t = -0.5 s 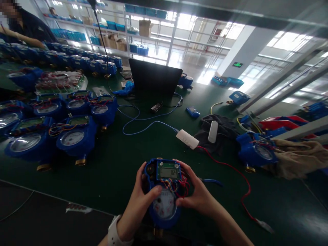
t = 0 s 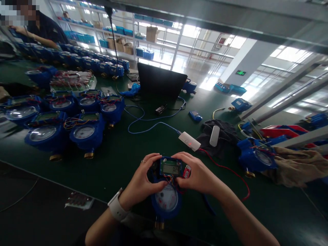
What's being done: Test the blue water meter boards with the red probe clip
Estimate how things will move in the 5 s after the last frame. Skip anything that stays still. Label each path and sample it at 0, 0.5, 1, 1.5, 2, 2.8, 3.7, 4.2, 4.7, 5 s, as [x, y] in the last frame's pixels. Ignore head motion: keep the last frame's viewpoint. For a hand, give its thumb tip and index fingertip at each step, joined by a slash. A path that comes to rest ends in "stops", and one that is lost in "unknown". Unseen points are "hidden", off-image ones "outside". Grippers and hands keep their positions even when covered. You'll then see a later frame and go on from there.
blue-handled cutting pliers: [208, 202] [208, 202] [208, 202] [208, 202] [208, 202] [208, 202] [208, 202] [208, 202] [217, 191] [191, 188]
left hand: [166, 182]/[163, 157] [169, 179]/[170, 172] [161, 170]/[166, 172] [162, 170]/[163, 175] [160, 164]/[162, 166] [165, 174]/[168, 174] [165, 171]/[168, 171] [163, 172]/[164, 179] [168, 186]/[171, 191] [168, 186]/[171, 192]
right hand: [179, 178]/[170, 160] [179, 165]/[185, 149] [178, 169]/[187, 153] [182, 168]/[185, 152] [185, 170]/[192, 159] [184, 170]/[193, 155] [183, 174]/[190, 156] [198, 194]/[204, 169] [218, 192]/[207, 195] [195, 194]/[190, 198]

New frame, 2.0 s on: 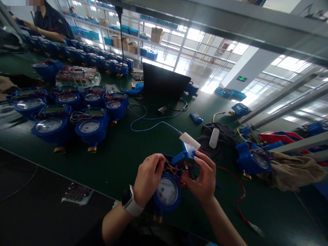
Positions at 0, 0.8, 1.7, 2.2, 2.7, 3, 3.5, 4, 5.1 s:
blue-handled cutting pliers: [217, 187] [217, 187] [217, 187] [217, 187] [218, 190] [194, 185] [189, 182] [207, 181] [207, 181]
left hand: [162, 160]/[164, 162] [166, 170]/[169, 170] [167, 167]/[170, 168] [165, 168]/[166, 175] [169, 182]/[171, 187] [170, 182]/[172, 187] [168, 184]/[171, 190] [162, 173]/[154, 153] [168, 177]/[160, 151]
right hand: [186, 168]/[194, 156] [184, 168]/[194, 153] [184, 171]/[191, 155] [196, 193]/[202, 169] [216, 190]/[206, 193] [195, 190]/[189, 194] [192, 186]/[191, 194] [196, 162]/[193, 153] [182, 177]/[175, 155]

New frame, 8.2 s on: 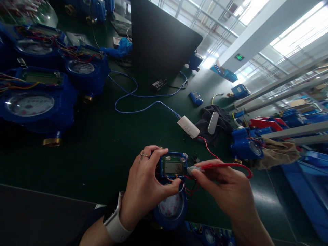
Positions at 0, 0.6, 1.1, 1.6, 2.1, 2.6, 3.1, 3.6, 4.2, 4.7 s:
probe clip on red cable: [194, 169] [193, 169] [192, 168] [192, 168] [192, 168] [200, 171] [193, 169] stops
right hand: [192, 171]/[194, 171] [190, 171]/[193, 169] [188, 169]/[190, 167] [189, 168]/[191, 167] [189, 169]/[190, 168] [200, 167]/[200, 167] [192, 169]/[194, 171] stops

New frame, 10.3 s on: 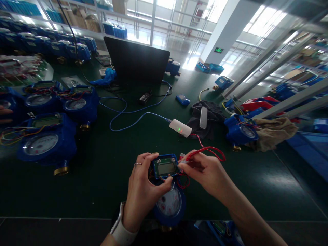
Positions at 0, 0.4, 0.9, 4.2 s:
blue water meter with LCD board: [169, 193] [169, 193] [169, 193] [90, 183]
blue water meter with LCD board: [47, 143] [47, 143] [47, 143] [7, 171]
left hand: [165, 175]/[159, 156] [165, 175]/[159, 157] [165, 175]/[159, 157] [39, 175]/[1, 177]
right hand: [179, 165]/[181, 164] [179, 165]/[180, 164] [179, 165]/[181, 165] [111, 180]/[117, 169]

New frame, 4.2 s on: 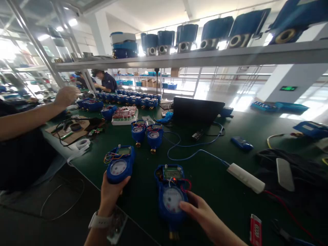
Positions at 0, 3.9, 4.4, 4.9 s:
blue water meter with LCD board: [172, 195] [127, 154] stops
blue water meter with looped wires: hidden outside [229, 240] [226, 242]
left hand: [129, 175]/[114, 169] outside/[226, 221] [226, 241]/[193, 202] [216, 238]/[189, 194]
right hand: [181, 202]/[178, 194] outside [246, 244]/[225, 238] [253, 229]/[238, 198]

